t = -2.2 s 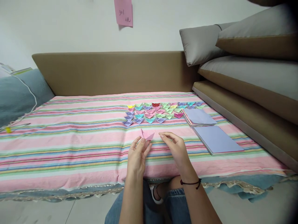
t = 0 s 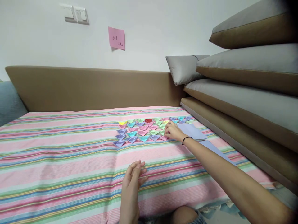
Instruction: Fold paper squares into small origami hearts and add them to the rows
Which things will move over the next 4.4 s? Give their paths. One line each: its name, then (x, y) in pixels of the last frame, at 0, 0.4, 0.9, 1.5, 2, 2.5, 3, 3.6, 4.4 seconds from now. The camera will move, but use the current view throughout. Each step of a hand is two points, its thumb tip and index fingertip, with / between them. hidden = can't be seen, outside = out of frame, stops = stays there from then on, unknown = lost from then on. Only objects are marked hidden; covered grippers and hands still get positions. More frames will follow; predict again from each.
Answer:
lavender paper square: (213, 149) (213, 149) (213, 149) (213, 149) (213, 149) (213, 149) (220, 155) (219, 157) (220, 158)
right hand: (165, 135)/(165, 136) (165, 135)/(165, 136) (166, 141)/(162, 136) (166, 141)/(162, 137) (179, 139)/(176, 134) (221, 171)/(209, 156) (221, 164)/(217, 162) (221, 167)/(211, 158) (211, 172)/(205, 156)

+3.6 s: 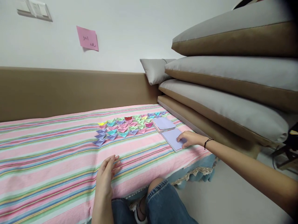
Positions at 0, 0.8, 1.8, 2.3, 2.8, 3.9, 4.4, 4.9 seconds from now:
lavender paper square: (175, 138) (174, 139) (175, 136) (177, 139) (201, 149) (141, 146) (133, 165) (133, 164)
left hand: (115, 157)/(115, 156) (115, 157)/(115, 156) (115, 157)/(115, 157) (115, 157)/(115, 157) (141, 151)/(136, 140) (125, 150)/(125, 150) (121, 188)/(131, 180) (122, 189)/(135, 174)
right hand: (183, 148)/(177, 143) (176, 153)/(174, 142) (179, 144)/(182, 145) (180, 142)/(183, 143) (191, 130)/(191, 134) (155, 144)/(155, 144) (155, 168)/(147, 172) (153, 172)/(147, 170)

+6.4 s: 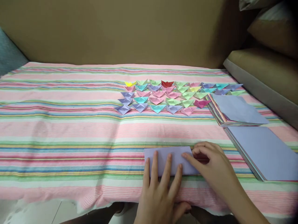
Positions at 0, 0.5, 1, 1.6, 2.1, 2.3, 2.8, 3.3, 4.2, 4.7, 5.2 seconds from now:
lavender paper square: (169, 160) (168, 159) (179, 166) (182, 169) (182, 169) (181, 168) (179, 167) (180, 167) (185, 174) (185, 182) (187, 185)
left hand: (190, 206)/(183, 166) (185, 196)/(182, 165) (170, 162)/(173, 147) (178, 163)/(175, 156) (172, 159)/(164, 135) (171, 158)/(162, 134) (169, 157)/(158, 132) (169, 158)/(159, 133) (173, 162)/(162, 136) (168, 156)/(164, 144) (169, 158)/(166, 148)
right hand: (184, 154)/(194, 161) (182, 155)/(185, 147) (187, 160)/(186, 145) (183, 162)/(184, 142) (184, 160)/(193, 126) (183, 160)/(191, 124) (185, 155)/(204, 122) (184, 155)/(198, 123) (183, 158)/(200, 124) (176, 163)/(191, 126) (175, 164)/(189, 128)

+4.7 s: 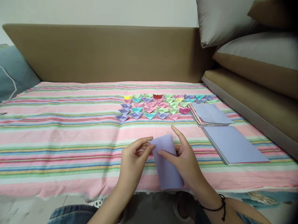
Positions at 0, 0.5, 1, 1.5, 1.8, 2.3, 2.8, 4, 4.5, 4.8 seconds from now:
lavender paper square: (167, 162) (168, 164) (171, 154) (177, 146) (177, 146) (175, 147) (165, 158) (159, 163) stops
left hand: (155, 145)/(153, 139) (156, 147)/(154, 141) (166, 157)/(160, 152) (166, 156)/(167, 145) (165, 156)/(167, 146) (165, 157)/(164, 147) (151, 158)/(156, 151) (142, 153)/(144, 155) (142, 154)/(143, 154) (142, 155)/(140, 150)
right hand: (160, 150)/(173, 127) (159, 151)/(171, 128) (168, 139)/(180, 127) (178, 131)/(186, 128) (177, 131)/(186, 127) (175, 132)/(185, 127) (174, 142)/(178, 125) (174, 152)/(172, 144) stops

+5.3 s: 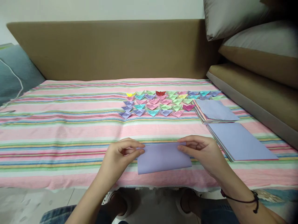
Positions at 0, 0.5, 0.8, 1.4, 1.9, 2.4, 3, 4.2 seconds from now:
left hand: (145, 151)/(145, 149) (147, 150)/(148, 148) (149, 149)/(150, 149) (147, 148)/(153, 144) (153, 152)/(162, 154) (160, 156)/(159, 155) (162, 167)/(162, 154) (169, 197)/(163, 161)
right hand: (178, 148)/(177, 142) (174, 148)/(174, 146) (174, 148)/(173, 146) (175, 148)/(175, 143) (175, 149)/(164, 154) (166, 155)/(165, 153) (166, 164)/(164, 153) (170, 170)/(161, 155)

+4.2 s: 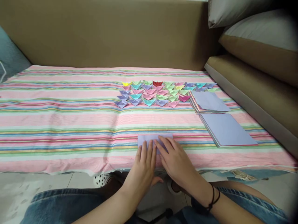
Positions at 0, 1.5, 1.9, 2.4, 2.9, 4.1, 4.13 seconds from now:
lavender paper square: (156, 142) (154, 143) (155, 143) (154, 145) (158, 167) (151, 171) (152, 172)
left hand: (161, 177)/(157, 147) (153, 172)/(160, 150) (149, 174)/(151, 150) (146, 162)/(141, 156) (149, 155)/(146, 152) (141, 156)/(139, 160) (141, 158)/(139, 161)
right hand: (162, 154)/(154, 142) (155, 157)/(152, 140) (159, 159)/(160, 139) (162, 157)/(160, 139) (166, 155)/(165, 158) (172, 154)/(171, 156) (172, 154)/(172, 157)

